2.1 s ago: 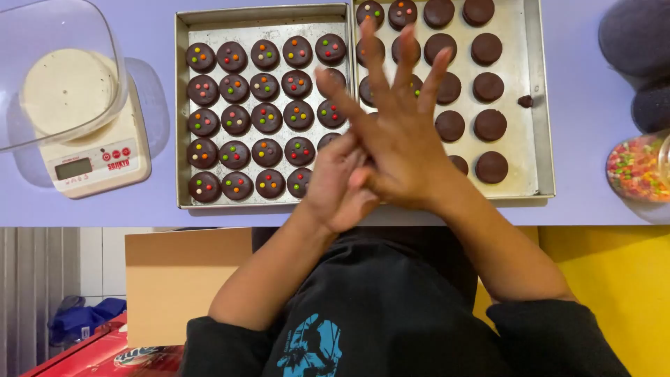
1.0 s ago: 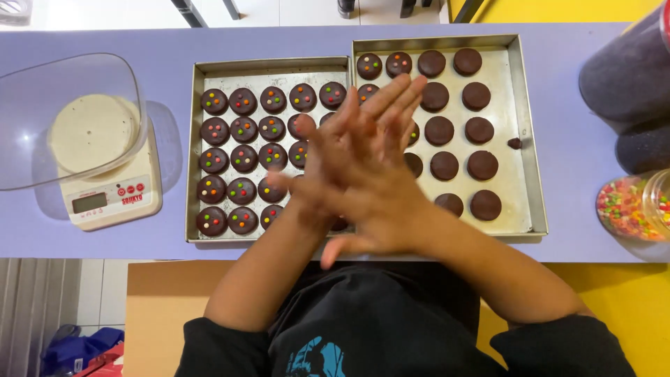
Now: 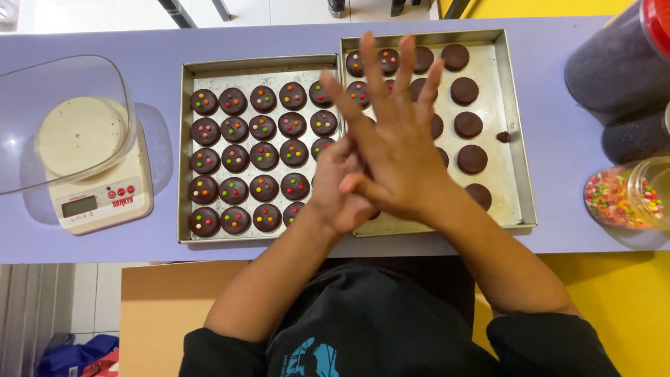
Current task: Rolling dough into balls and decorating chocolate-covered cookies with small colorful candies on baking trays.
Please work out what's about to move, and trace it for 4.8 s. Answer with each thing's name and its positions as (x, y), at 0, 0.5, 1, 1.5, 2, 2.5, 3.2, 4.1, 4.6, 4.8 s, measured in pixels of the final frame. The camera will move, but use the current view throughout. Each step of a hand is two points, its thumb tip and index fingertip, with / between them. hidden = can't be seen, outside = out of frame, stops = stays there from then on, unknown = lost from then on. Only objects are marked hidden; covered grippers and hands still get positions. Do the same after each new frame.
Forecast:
chocolate dough disc: hidden hidden hidden (364, 196) (365, 184) (311, 154) stops
left hand: (364, 124)/(403, 109) (384, 128)/(446, 123) (400, 136)/(452, 120) (346, 109)/(424, 108) (364, 117)/(416, 111) (284, 99)/(329, 72) (282, 105)/(319, 80) stops
right hand: (339, 190)/(325, 77) (283, 266)/(247, 155) (304, 254)/(263, 147) (371, 191)/(343, 174) (414, 168)/(396, 139) (492, 79)/(475, 79) (500, 103)/(487, 99) (506, 140)/(492, 126) (501, 149)/(489, 134) (516, 182)/(499, 161)

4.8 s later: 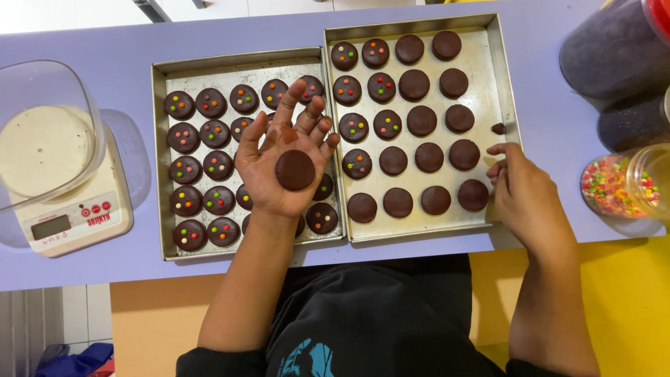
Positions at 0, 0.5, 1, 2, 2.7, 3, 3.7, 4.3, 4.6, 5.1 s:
chocolate dough disc: (294, 170) (323, 186) (399, 226) (484, 93) stops
small scrap of chocolate dough: (498, 129) (498, 129) (498, 129) (498, 129) (497, 126) (524, 107) (490, 182) (498, 149) (501, 78) hidden
left hand: (262, 116)/(302, 86) (310, 122)/(355, 106) (385, 137)/(444, 142) (310, 143)/(315, 116) (316, 145)/(320, 119) (310, 145)/(314, 121) (341, 167)/(355, 144) (340, 185)/(352, 161) (379, 192)/(396, 174) (339, 183)/(353, 169)
right hand: (509, 178)/(490, 156) (521, 166)/(510, 145) (408, 226)/(393, 212) (500, 82)/(485, 81) (497, 129)/(497, 121) (517, 112)/(526, 103) (480, 180)/(486, 166) (484, 153)/(497, 142) (497, 85)/(497, 76) (480, 108)/(484, 77)

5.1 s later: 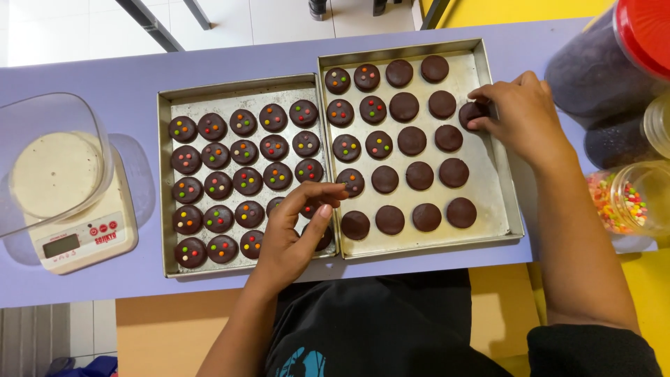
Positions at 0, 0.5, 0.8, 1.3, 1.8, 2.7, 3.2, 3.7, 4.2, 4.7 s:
chocolate dough disc: (473, 115) (400, 223) (347, 218) hidden hidden hidden hidden hidden hidden hidden
left hand: (327, 205)/(342, 191) (346, 195)/(375, 159) (332, 168)/(370, 144) (344, 180)/(392, 168) (301, 275)/(298, 196) (334, 210)/(402, 184) (315, 282)/(284, 177) (343, 181)/(375, 161) (337, 163)/(393, 151) (365, 180)/(412, 180)
right hand: (469, 127)/(472, 97) (398, 232)/(400, 214) (360, 241)/(347, 195) (278, 347)/(237, 294) (299, 269)/(275, 210) outside/(246, 274) outside/(237, 308) (331, 270)/(302, 170) (308, 370)/(250, 282) outside/(222, 302)

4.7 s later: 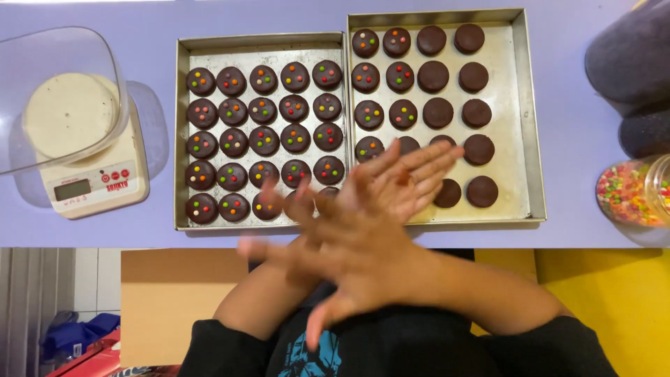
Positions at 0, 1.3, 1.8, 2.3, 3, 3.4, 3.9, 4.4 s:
chocolate dough disc: hidden (391, 200) (390, 199) (390, 198) (522, 83) (510, 86) stops
left hand: (400, 142)/(450, 147) (391, 134)/(428, 150) (392, 138)/(461, 144) (379, 118)/(453, 115) (387, 141)/(403, 131) (400, 149)/(413, 146) (399, 155)/(413, 156) (397, 158)/(413, 161)
right hand: (307, 354)/(246, 251) (383, 234)/(322, 104) (356, 248)/(295, 156) (405, 195)/(386, 171) (530, 82)/(522, 74) (533, 85)/(535, 61) (623, 210)/(643, 194) (633, 197)/(634, 187)

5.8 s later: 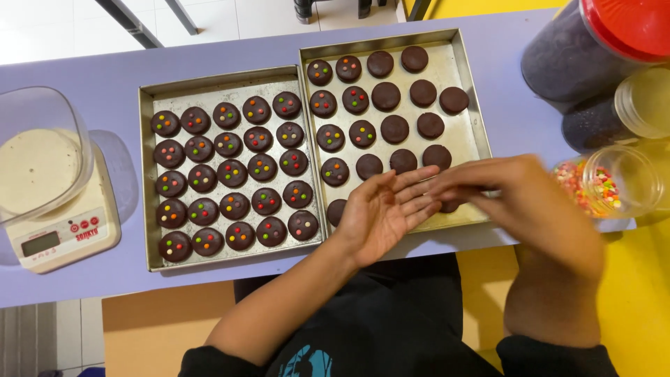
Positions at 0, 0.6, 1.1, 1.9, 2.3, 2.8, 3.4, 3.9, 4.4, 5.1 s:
handful of colorful candies: hidden (354, 204) (350, 201) (344, 205) (341, 206) (323, 190) (283, 191) (283, 193) (292, 196) (284, 194)
small yellow candy: hidden hidden hidden hidden hidden (360, 152) hidden hidden hidden (337, 209)
left hand: (395, 174)/(434, 170) (362, 159)/(398, 156) (354, 157)/(390, 158) (342, 149)/(378, 153) (339, 146)/(374, 155) (314, 147)/(350, 138) (263, 155)/(290, 135) (263, 157)/(293, 136) (275, 154)/(315, 134) (262, 155)/(298, 130)
right hand: (453, 199)/(437, 189) (370, 204)/(338, 207) (363, 196)/(325, 193) (349, 184)/(347, 180) (341, 186)/(346, 181) (359, 161)/(362, 154) (342, 213)/(344, 210) (346, 213)/(344, 209) (306, 177)/(301, 174) (341, 211)/(346, 206)

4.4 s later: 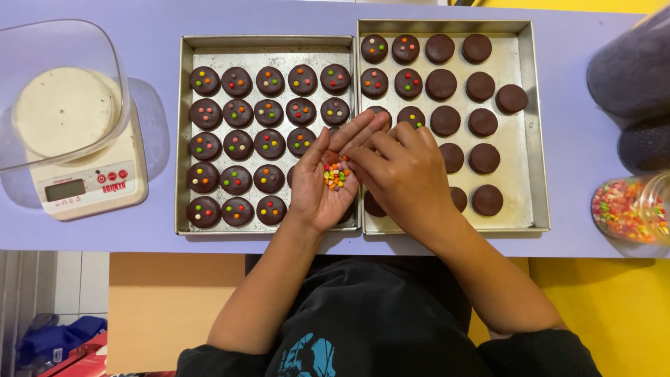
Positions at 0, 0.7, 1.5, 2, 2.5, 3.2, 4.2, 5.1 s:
left hand: (325, 129)/(368, 113) (311, 128)/(352, 106) (310, 129)/(352, 107) (311, 129)/(354, 107) (317, 130)/(361, 109) (315, 129)/(355, 108) (316, 131)/(358, 110) (319, 131)/(361, 110)
right hand: (355, 157)/(351, 153) (382, 198)/(388, 194) (382, 204)/(383, 200) (377, 189)/(379, 184) (350, 172)/(348, 164) (388, 202)/(389, 198) (339, 177)/(336, 172) (344, 160)/(340, 155)

